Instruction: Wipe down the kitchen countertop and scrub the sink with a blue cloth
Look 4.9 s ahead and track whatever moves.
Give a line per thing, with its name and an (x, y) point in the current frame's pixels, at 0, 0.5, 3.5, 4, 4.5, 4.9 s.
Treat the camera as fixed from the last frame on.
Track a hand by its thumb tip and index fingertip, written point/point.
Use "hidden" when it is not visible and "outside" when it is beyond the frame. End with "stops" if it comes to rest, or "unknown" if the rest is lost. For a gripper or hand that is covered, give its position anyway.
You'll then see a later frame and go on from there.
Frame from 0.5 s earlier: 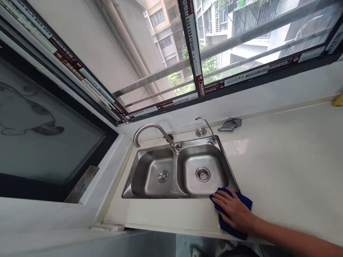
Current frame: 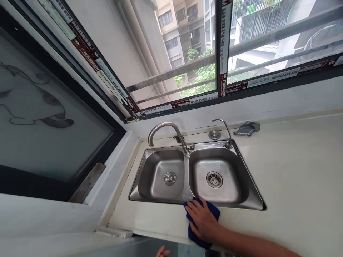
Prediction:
blue cloth: (202, 221) (168, 211) hidden hidden (185, 167) (186, 178)
right hand: (191, 224)/(184, 208) (156, 217)/(154, 205) unknown

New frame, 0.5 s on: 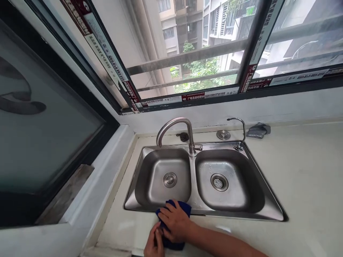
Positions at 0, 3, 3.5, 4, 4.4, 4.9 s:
blue cloth: (174, 223) hidden hidden (186, 168) (189, 181) (190, 191)

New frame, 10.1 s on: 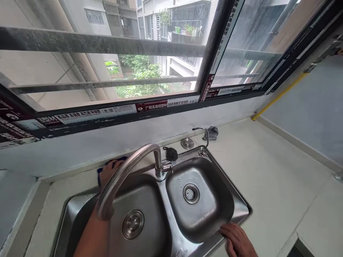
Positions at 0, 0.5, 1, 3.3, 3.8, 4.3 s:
blue cloth: hidden hidden (144, 168) (124, 176) (132, 185) (84, 218)

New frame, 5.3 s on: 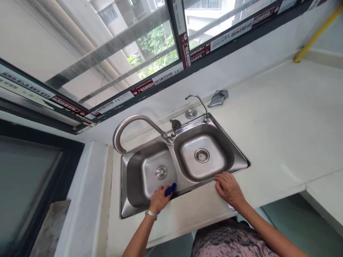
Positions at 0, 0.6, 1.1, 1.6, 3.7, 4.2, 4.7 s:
blue cloth: (169, 190) (155, 200) (143, 185) (136, 175) (183, 181) (180, 168) (176, 156)
left hand: (171, 193)/(171, 188) (157, 199)/(158, 197) (142, 189)/(147, 187) (142, 167)/(144, 164) (182, 173)/(183, 175) unknown
right hand: (218, 180)/(214, 180) (219, 181)/(215, 179) (221, 182)/(216, 179) (227, 188)/(221, 179) stops

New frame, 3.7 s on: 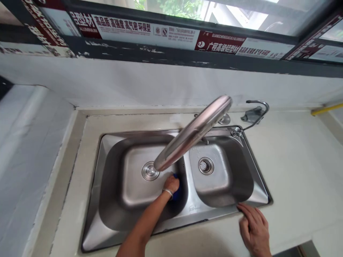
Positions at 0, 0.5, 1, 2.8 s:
blue cloth: (175, 187) (177, 173) (179, 158) (184, 145)
right hand: (245, 219)/(238, 207) (245, 218)/(239, 207) (244, 217)/(238, 206) (240, 212)/(235, 201)

